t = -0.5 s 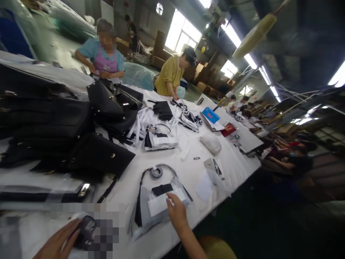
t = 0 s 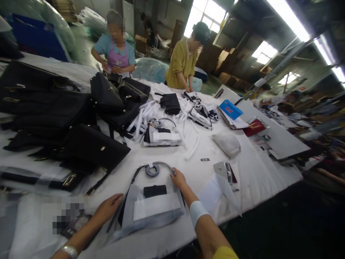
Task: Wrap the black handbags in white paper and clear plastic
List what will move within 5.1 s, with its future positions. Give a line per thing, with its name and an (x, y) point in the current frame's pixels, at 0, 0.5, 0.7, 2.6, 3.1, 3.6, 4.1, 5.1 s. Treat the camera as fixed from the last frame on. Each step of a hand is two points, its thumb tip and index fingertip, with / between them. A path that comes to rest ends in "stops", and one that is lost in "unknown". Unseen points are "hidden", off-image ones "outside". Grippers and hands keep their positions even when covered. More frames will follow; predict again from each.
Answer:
wrapped black handbag with coiled strap: (151, 207) (153, 204) (152, 204) hidden hidden hidden (143, 183) (143, 183)
right hand: (171, 173)/(172, 169) (155, 167)/(154, 162) (151, 168)/(152, 164) unknown

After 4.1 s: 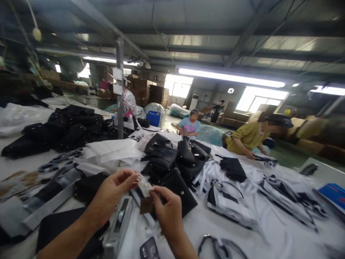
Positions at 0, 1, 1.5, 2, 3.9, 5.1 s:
brown hang tag with string: (146, 198) outside outside outside outside hidden
left hand: (139, 176)/(138, 177) outside/(164, 240) (122, 128)/(133, 140) outside unknown
right hand: (152, 192)/(149, 190) (202, 254)/(190, 240) unknown

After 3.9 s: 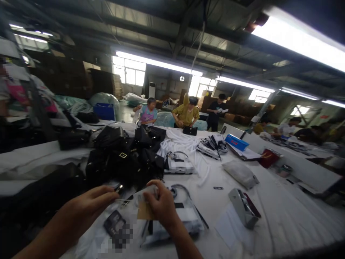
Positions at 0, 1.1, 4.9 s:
brown hang tag with string: (144, 205) hidden (155, 198)
right hand: (146, 193)/(146, 188) (126, 241)/(133, 214) unknown

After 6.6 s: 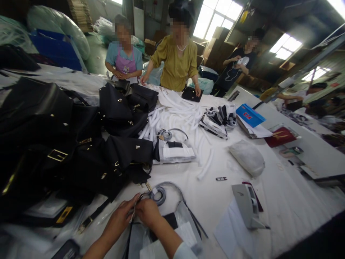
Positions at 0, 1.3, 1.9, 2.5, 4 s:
wrapped black handbag with coiled strap: (164, 234) (164, 234) (164, 234) (165, 244) outside
brown hang tag with string: (134, 212) (116, 250) (120, 243) (114, 256) hidden
left hand: (131, 214)/(138, 194) (112, 251)/(111, 236) (121, 245)/(126, 223) (123, 253)/(128, 248) outside/(116, 250)
right hand: (135, 213)/(132, 214) (133, 224)/(126, 223) (129, 221)/(132, 223) (131, 210)/(134, 212) (169, 217)/(165, 205)

